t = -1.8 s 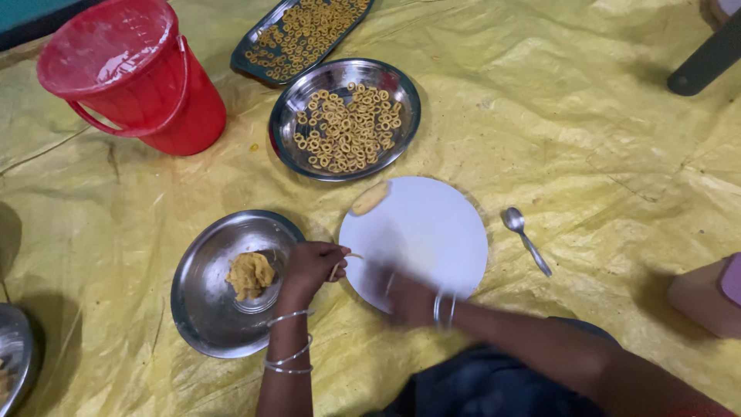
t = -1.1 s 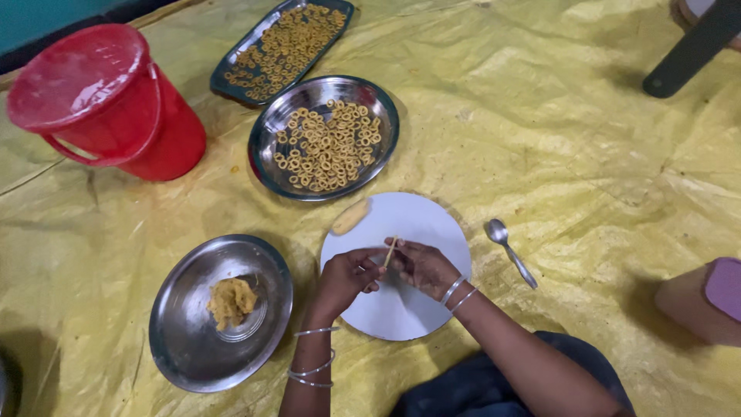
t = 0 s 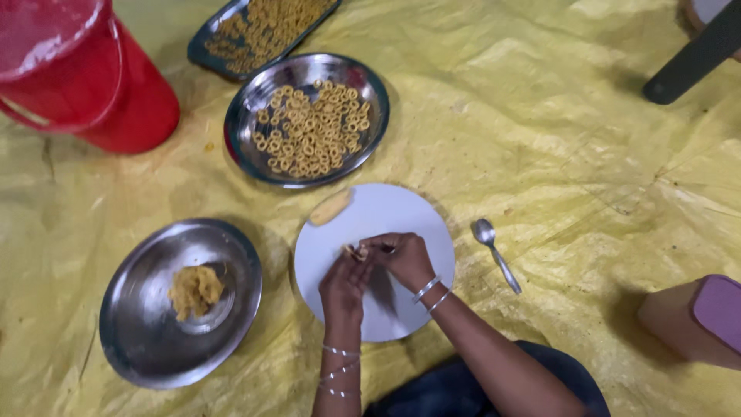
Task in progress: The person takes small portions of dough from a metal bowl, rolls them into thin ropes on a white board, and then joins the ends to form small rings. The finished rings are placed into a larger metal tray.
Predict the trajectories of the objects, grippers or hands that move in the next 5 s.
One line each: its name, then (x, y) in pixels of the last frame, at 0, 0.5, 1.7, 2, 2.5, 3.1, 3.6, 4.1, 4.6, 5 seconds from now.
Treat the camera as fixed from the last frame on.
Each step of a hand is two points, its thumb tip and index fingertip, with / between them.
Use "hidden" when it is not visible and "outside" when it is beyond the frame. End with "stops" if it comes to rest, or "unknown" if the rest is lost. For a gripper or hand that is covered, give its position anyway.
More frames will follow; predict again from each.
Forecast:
thin dough strand ring: (355, 253) (359, 252) (368, 273) (367, 284) (352, 282) (344, 276) hidden hidden hidden hidden
left hand: (346, 259)/(352, 251) (353, 245)/(360, 254) (359, 271)/(343, 244) (359, 276)/(342, 246) (351, 280)/(351, 259) (342, 273)/(347, 266) (303, 156)/(289, 132) (375, 276)/(383, 273) (355, 258)/(353, 249) (356, 250)/(360, 246)
right hand: (368, 251)/(366, 242) (372, 250)/(370, 244) (380, 251)/(375, 245) (371, 276)/(360, 267) (376, 259)/(375, 254) (372, 267)/(370, 262) (371, 265)/(371, 261) (381, 248)/(373, 237) (383, 250)/(378, 241) (378, 248)/(373, 244)

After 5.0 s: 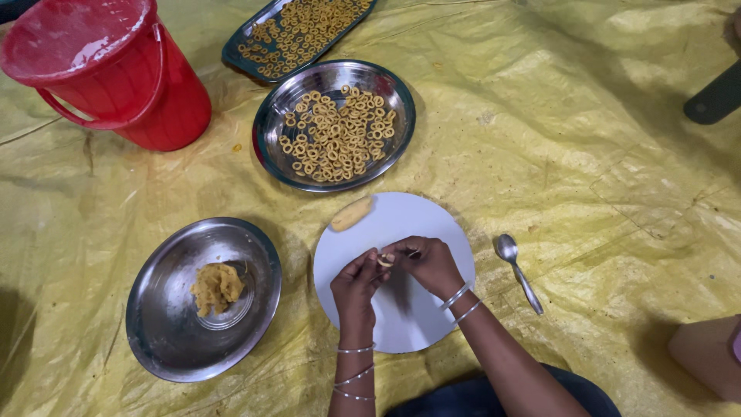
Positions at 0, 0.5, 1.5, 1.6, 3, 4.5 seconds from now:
thick dough log: (352, 213) (352, 213) (352, 213) (352, 213) (360, 260) (375, 284)
thin dough strand ring: (384, 261) (386, 276) hidden hidden hidden hidden
left hand: (372, 256)/(376, 253) (379, 271)/(374, 255) (335, 146)/(328, 136) (339, 146)/(331, 136) (404, 236)/(377, 198) (437, 303)/(410, 261)
right hand: (394, 256)/(389, 251) (392, 268)/(388, 247) (401, 241)/(401, 231) (403, 239)/(402, 229) (427, 224)/(427, 211) (471, 225)/(467, 217)

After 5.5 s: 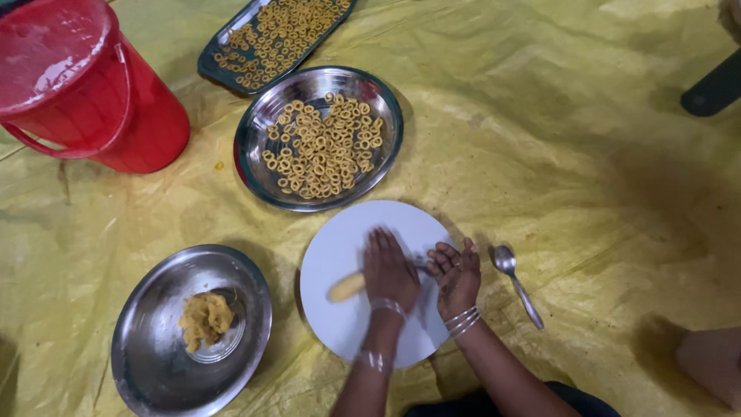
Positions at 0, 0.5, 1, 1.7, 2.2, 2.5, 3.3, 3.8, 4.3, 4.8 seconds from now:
round white rolling board: (381, 284) (381, 284) (381, 284) (375, 260) (385, 321) stops
thick dough log: (357, 283) (358, 281) (362, 273) (360, 260) (367, 298) (351, 289) (365, 314) (355, 292) (342, 283) (339, 282)
left hand: (410, 258)/(384, 227) (426, 279)/(407, 237) (429, 268)/(411, 232) (314, 289)/(305, 278) (370, 324)/(333, 294) (359, 299)/(332, 278) (354, 326)/(346, 309) (347, 303)/(342, 288) (342, 295)/(328, 274) (335, 300)/(322, 275)
right hand: (472, 248)/(464, 237) (474, 247)/(465, 236) (477, 246)/(466, 235) (431, 255)/(452, 224) (389, 320)/(397, 272) (370, 280)/(380, 236) (400, 315)/(387, 298) (389, 289)/(388, 279) (403, 315)/(411, 274) (402, 404)/(403, 340)

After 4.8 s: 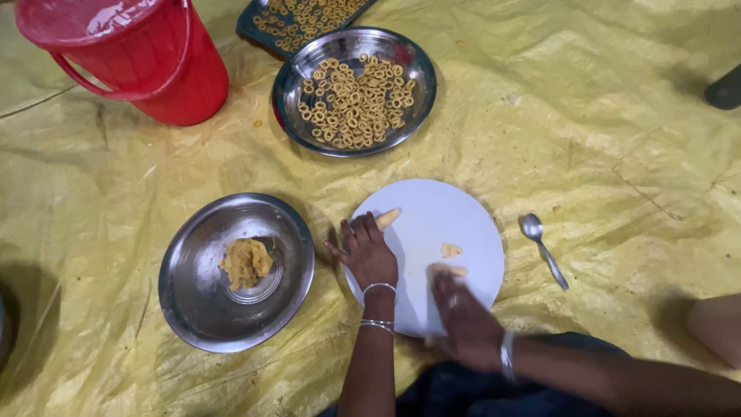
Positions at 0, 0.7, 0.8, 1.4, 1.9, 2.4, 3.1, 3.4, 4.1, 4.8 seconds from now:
short dough rope: (447, 270) (452, 252) (449, 253) (453, 278) (437, 241) (435, 278) (435, 280) (435, 252) (429, 271) (430, 245)
right hand: (434, 333)/(437, 278) (431, 307)/(440, 259) (437, 286)/(445, 241) (433, 326)/(438, 271) (415, 240)/(433, 196) (447, 277)/(448, 237) (429, 301)/(430, 253) (426, 253)/(438, 210) (417, 290)/(421, 247) (414, 263)/(425, 219)

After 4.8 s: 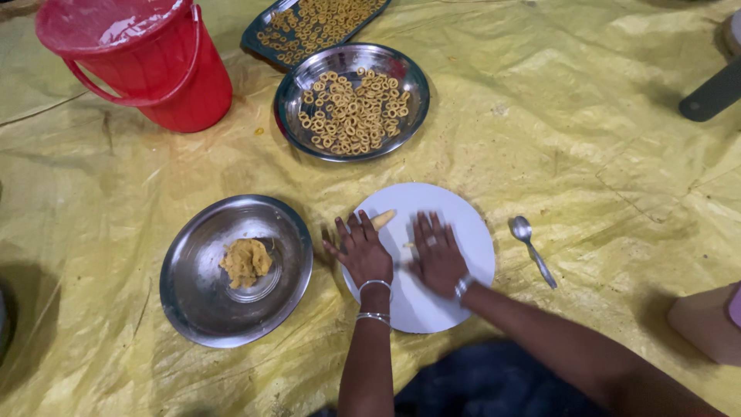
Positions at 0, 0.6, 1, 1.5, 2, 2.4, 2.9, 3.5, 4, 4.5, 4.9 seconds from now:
short dough rope: (424, 246) (431, 221) (422, 273) (432, 225) (434, 224) (434, 224) (434, 224) (432, 227) (428, 237) (428, 236) (433, 229)
left hand: (370, 241)/(358, 211) (373, 239)/(360, 212) (373, 234)/(358, 211) (379, 236)/(369, 216) (381, 234)/(369, 214) (382, 238)/(369, 216) (381, 236)/(368, 216) (383, 235)/(372, 215) (379, 238)/(370, 214) stops
right hand: (409, 263)/(419, 221) (419, 226)/(444, 190) (407, 329)/(419, 279) (446, 240)/(441, 236) (457, 248)/(442, 253) (455, 255)/(444, 261) (440, 285)/(432, 285) (441, 227)/(446, 230) (409, 260)/(426, 219) (415, 258)/(438, 217) (422, 238)/(450, 205)

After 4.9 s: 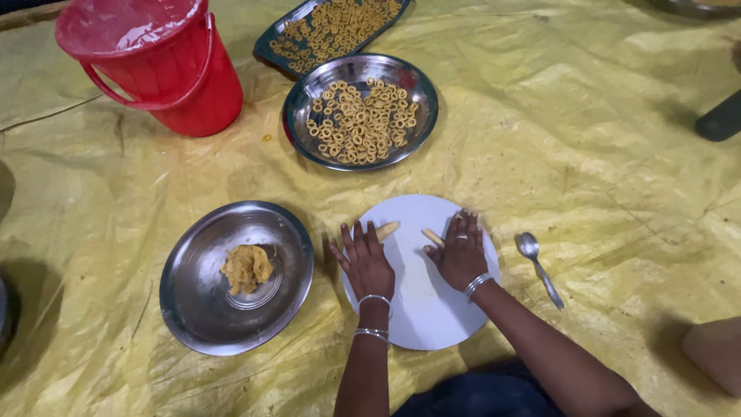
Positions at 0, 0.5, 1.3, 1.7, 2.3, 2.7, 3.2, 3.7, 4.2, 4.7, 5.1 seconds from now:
short dough rope: (439, 241) (434, 268) (427, 258) (428, 255) (431, 250) (421, 258) (408, 269) (421, 252) (410, 260) (402, 271) (461, 261)
left hand: (380, 244)/(369, 220) (379, 243)/(368, 220) (382, 241)/(368, 218) (371, 238)/(354, 219) (365, 240)/(343, 222) (363, 241)/(342, 221) (360, 242)/(341, 222) (360, 240)/(339, 220) (359, 262)/(351, 236) (355, 250)/(374, 214) (420, 249)/(404, 206)
right hand: (427, 248)/(457, 217) (446, 246)/(452, 257) (414, 256)/(423, 219) (396, 306)/(408, 263) (420, 254)/(436, 214) (396, 311)/(396, 262) (401, 302)/(402, 249) (409, 274)/(420, 221) (412, 266)/(407, 253) (406, 274)/(402, 251) (423, 249)/(433, 206)

